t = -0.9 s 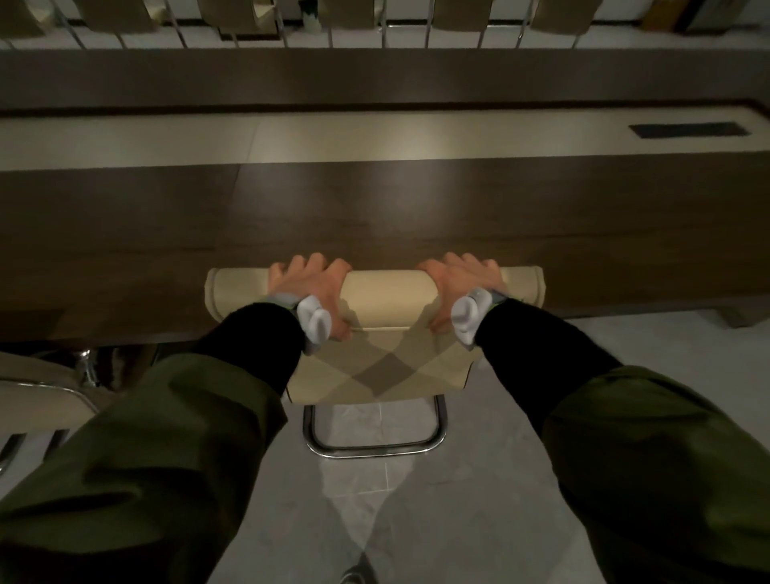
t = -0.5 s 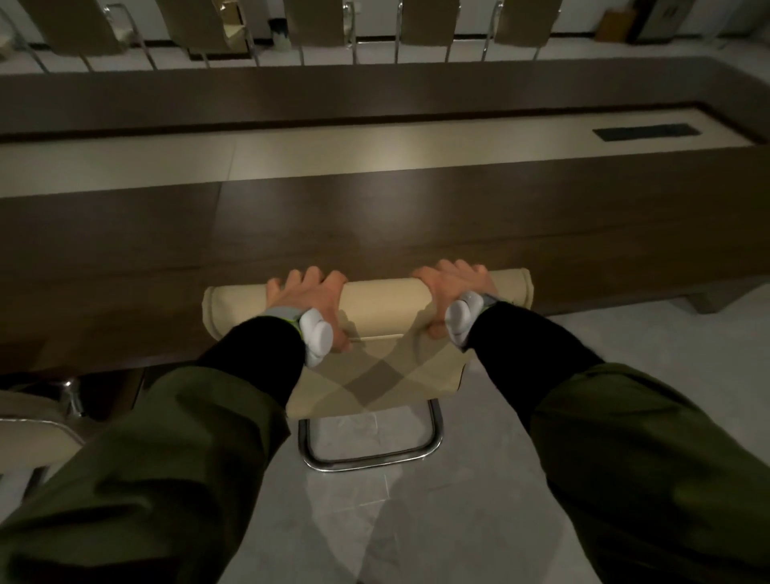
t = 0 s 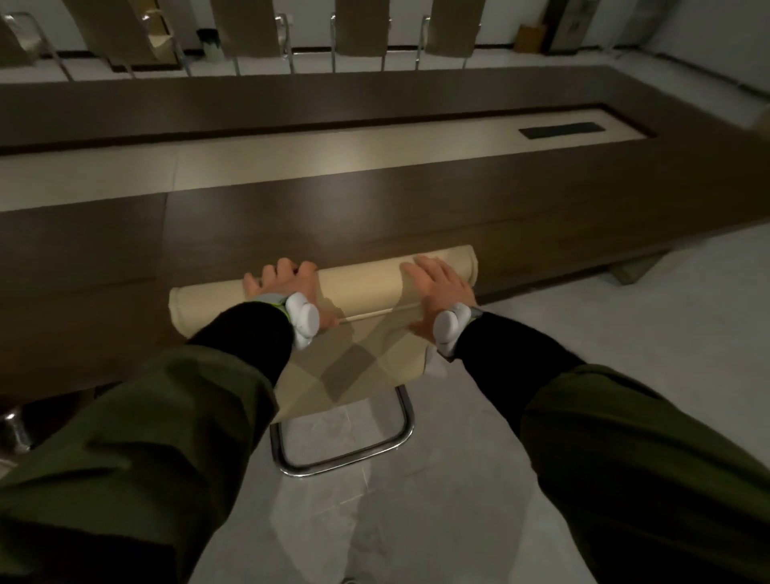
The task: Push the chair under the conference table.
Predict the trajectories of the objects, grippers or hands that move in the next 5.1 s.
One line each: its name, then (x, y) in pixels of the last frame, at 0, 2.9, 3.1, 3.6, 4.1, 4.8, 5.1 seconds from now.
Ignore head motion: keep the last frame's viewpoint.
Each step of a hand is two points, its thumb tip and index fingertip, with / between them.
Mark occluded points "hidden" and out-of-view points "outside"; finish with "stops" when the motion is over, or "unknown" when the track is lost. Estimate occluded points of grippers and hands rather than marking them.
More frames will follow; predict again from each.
left hand: (340, 320)/(313, 275) outside unknown

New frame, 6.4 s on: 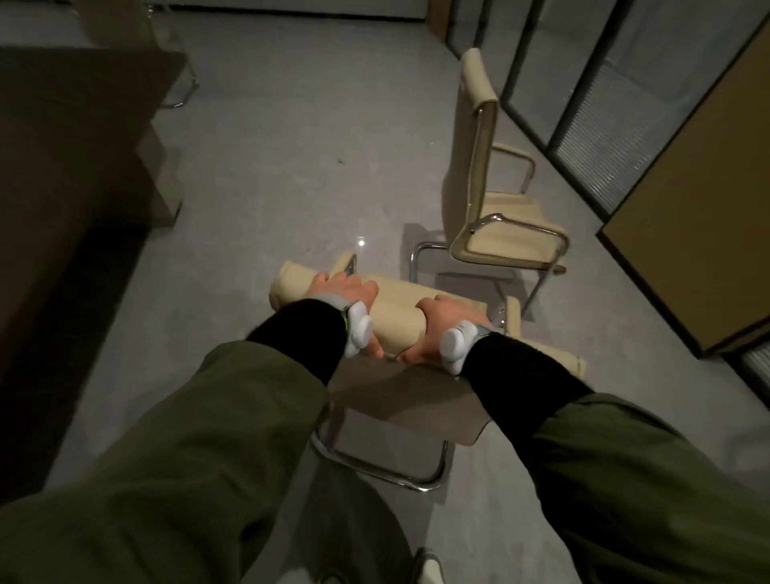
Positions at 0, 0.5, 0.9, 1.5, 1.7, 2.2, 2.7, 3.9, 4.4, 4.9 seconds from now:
beige office chair with chrome frame: (397, 380) (404, 398) (416, 437) (424, 506) (438, 535) (451, 549) (455, 451) (339, 360) (292, 329) (268, 275)
left hand: (381, 354)/(367, 308) (372, 380)/(346, 331) (385, 427)/(336, 377) (403, 507)/(339, 465) (420, 536)/(351, 504) (433, 567)/(357, 539) (441, 469)/(364, 454) (325, 364)/(256, 362) (277, 327)/(211, 330) (255, 270)/(190, 277)
right hand: (398, 358)/(416, 319) (392, 378)/(404, 335) (399, 419)/(399, 363) (437, 489)/(418, 408) (471, 487)/(442, 412) (484, 477)/(444, 407) (467, 381)/(432, 344) (352, 310)/(320, 278) (300, 285)/(265, 254) (268, 240)/(227, 219)

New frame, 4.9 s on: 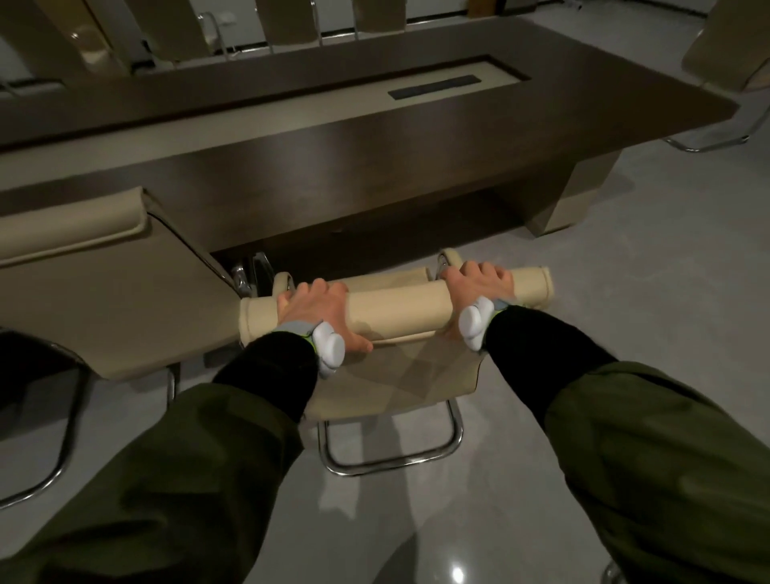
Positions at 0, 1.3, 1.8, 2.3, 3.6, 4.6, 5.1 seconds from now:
beige office chair with chrome frame: (395, 359) (375, 277) (382, 246) (371, 233) (369, 232) (385, 200) (385, 200)
left hand: (375, 345)/(346, 296) (348, 228)/(327, 204) (367, 192)/(342, 175) (358, 176)/(333, 159) (350, 184)/(329, 163) (514, 223)/(502, 215) (660, 257)/(646, 245)
right hand: (446, 336)/(444, 285) (401, 226)/(402, 189) (416, 190)/(407, 158) (404, 168)/(397, 145) (399, 166)/(394, 138) (561, 239)/(577, 235) (734, 290)/(755, 288)

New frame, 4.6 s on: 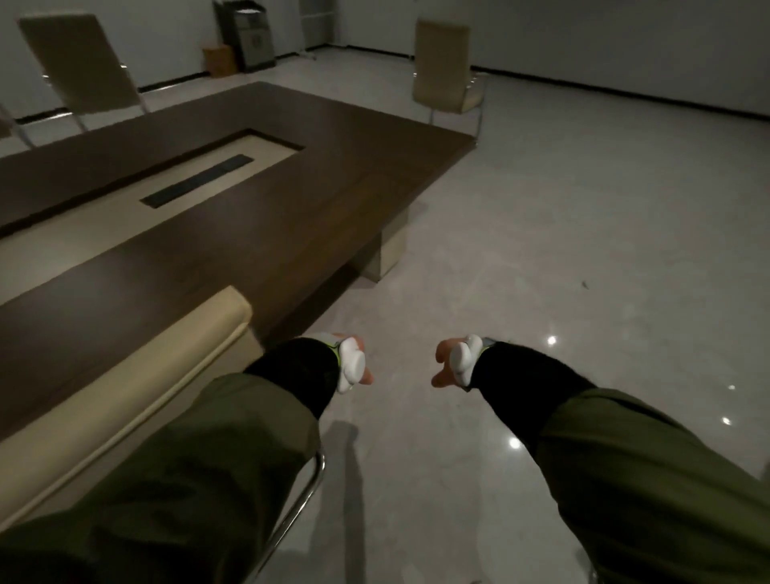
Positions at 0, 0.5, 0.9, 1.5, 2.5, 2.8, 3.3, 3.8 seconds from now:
left hand: (372, 376)/(352, 363) (525, 352)/(504, 337) (649, 362)/(630, 350) (763, 377)/(766, 354) outside outside outside outside
right hand: (433, 378)/(442, 356) (598, 365)/(604, 348) (721, 403)/(733, 393) outside outside outside outside outside

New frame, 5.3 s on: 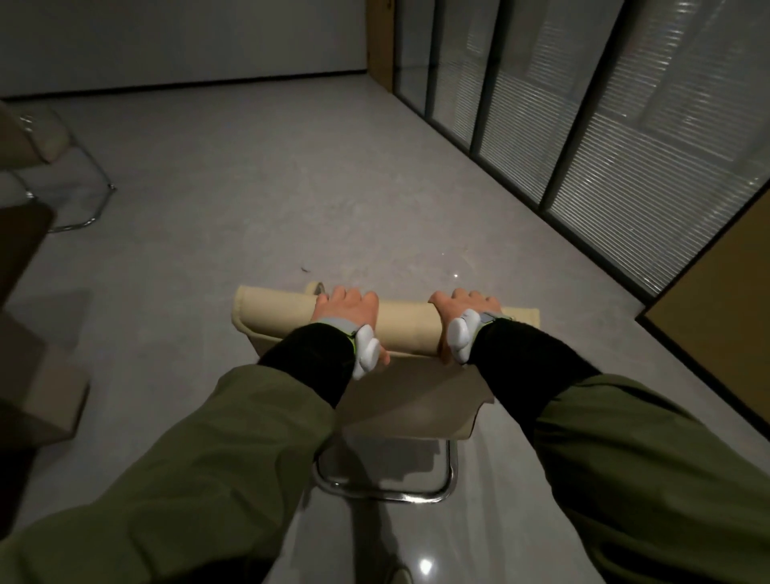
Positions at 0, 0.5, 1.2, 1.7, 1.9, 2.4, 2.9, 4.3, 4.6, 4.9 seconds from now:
beige office chair with chrome frame: (403, 383) (360, 450) (375, 474) (400, 511) (409, 548) outside outside (288, 561) (214, 575) (170, 554)
left hand: (386, 358)/(367, 313) (337, 429)/(306, 378) (329, 472)/(287, 414) (355, 514)/(298, 471) (378, 550)/(308, 518) outside outside (277, 577)/outside outside (143, 557)/outside
right hand: (450, 358)/(435, 311) (401, 412)/(379, 355) (407, 434)/(374, 381) (437, 460)/(383, 410) (446, 483)/(384, 436) (491, 556)/(418, 514) (512, 531)/(444, 523) (287, 481)/(214, 481) (223, 485)/(139, 489) (178, 472)/(92, 479)

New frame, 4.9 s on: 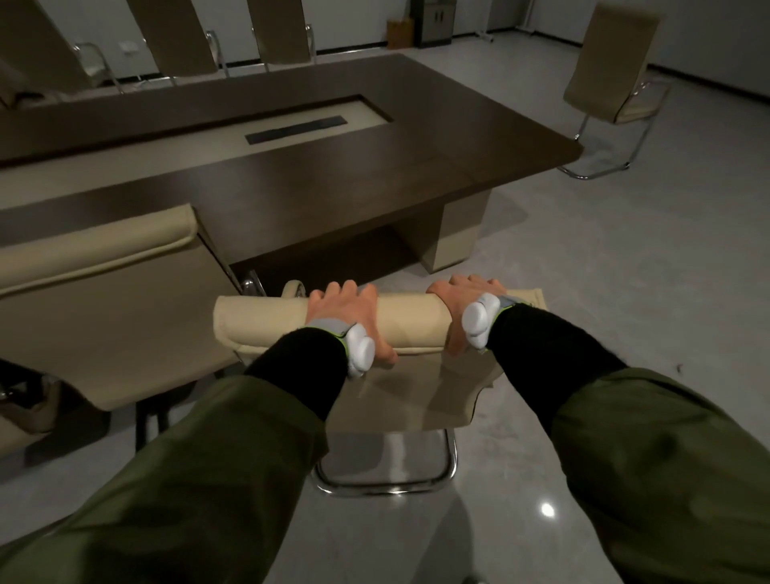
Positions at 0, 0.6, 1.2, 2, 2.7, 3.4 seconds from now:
beige office chair with chrome frame: (399, 376) (439, 296) (446, 263) (422, 217) (398, 189) (398, 189)
left hand: (398, 361)/(373, 308) (439, 277)/(406, 246) (447, 245)/(411, 219) (425, 199)/(393, 181) (400, 170)/(375, 154) (394, 177)/(377, 159)
right hand: (449, 354)/(429, 303) (473, 266)/(451, 233) (477, 232)/(448, 205) (447, 190)/(424, 171) (421, 165)/(401, 144) (425, 165)/(416, 146)

